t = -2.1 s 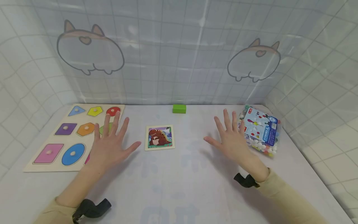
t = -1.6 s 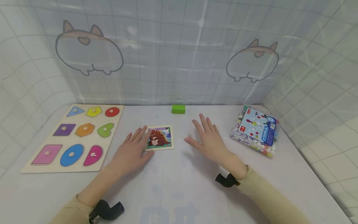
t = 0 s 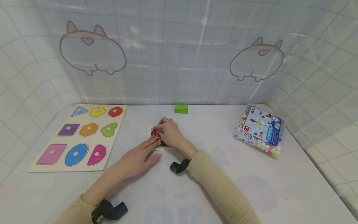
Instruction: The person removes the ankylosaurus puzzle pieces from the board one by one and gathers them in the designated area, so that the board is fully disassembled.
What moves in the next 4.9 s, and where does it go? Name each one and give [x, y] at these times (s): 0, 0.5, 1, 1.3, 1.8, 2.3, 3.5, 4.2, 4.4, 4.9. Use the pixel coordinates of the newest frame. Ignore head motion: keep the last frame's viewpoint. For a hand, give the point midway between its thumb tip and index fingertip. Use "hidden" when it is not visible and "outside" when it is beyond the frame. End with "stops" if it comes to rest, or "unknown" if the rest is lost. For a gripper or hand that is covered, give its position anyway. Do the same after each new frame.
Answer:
purple and reddish-brown jigsaw piece: [154, 131] [154, 132] [154, 131] [154, 132] [153, 131] [154, 131] [182, 123] [186, 125] stops
right hand: [149, 130] [148, 131] [148, 131] [148, 130] [148, 130] [148, 130] [178, 122] [182, 123] stops

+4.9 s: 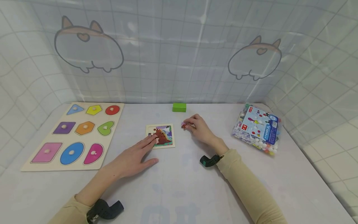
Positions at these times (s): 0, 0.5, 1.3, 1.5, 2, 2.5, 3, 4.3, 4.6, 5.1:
right hand: [180, 125] [180, 125] [181, 124] [181, 124] [181, 124] [181, 124] [182, 122] [156, 128] stops

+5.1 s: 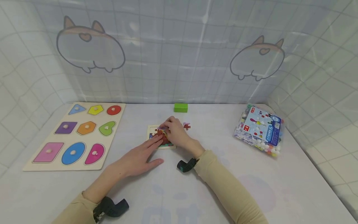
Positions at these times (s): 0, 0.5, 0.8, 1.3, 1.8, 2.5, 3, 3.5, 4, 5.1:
purple jigsaw piece with brown spikes: [162, 131] [162, 130] [162, 130] [161, 129] [161, 129] [162, 128] [161, 129] [161, 128] [175, 126] [195, 123]
right hand: [157, 129] [156, 129] [156, 129] [156, 129] [155, 129] [155, 129] [155, 129] [156, 127] [171, 125] [192, 123]

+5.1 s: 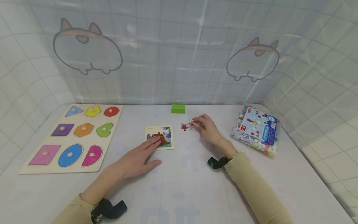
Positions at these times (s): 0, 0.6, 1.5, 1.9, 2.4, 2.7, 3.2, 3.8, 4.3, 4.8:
right hand: [190, 123] [191, 124] [190, 125] [191, 125] [191, 125] [191, 125] [190, 125] [191, 124] [178, 121] [162, 126]

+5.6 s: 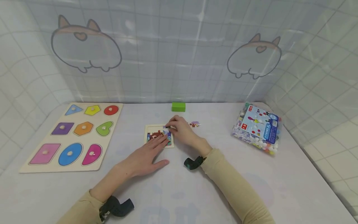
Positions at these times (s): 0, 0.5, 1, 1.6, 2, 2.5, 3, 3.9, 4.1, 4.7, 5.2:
lavender, white and green jigsaw piece: [167, 129] [168, 130] [168, 129] [167, 129] [168, 128] [168, 128] [169, 128] [193, 122] [200, 120] [206, 122] [207, 123]
right hand: [162, 128] [162, 129] [162, 129] [162, 128] [161, 128] [162, 128] [163, 127] [189, 121] [195, 120] [202, 121] [203, 122]

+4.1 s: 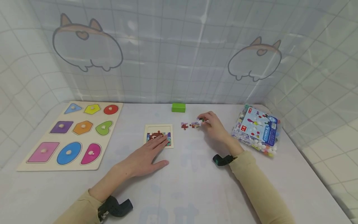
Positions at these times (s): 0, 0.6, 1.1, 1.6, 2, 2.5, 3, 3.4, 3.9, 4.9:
lavender, white and green jigsaw piece: [200, 121] [206, 123] stops
right hand: [195, 121] [202, 122] [202, 123] [202, 123] [202, 124] [203, 124] [203, 124] [203, 124] [202, 123] [159, 127]

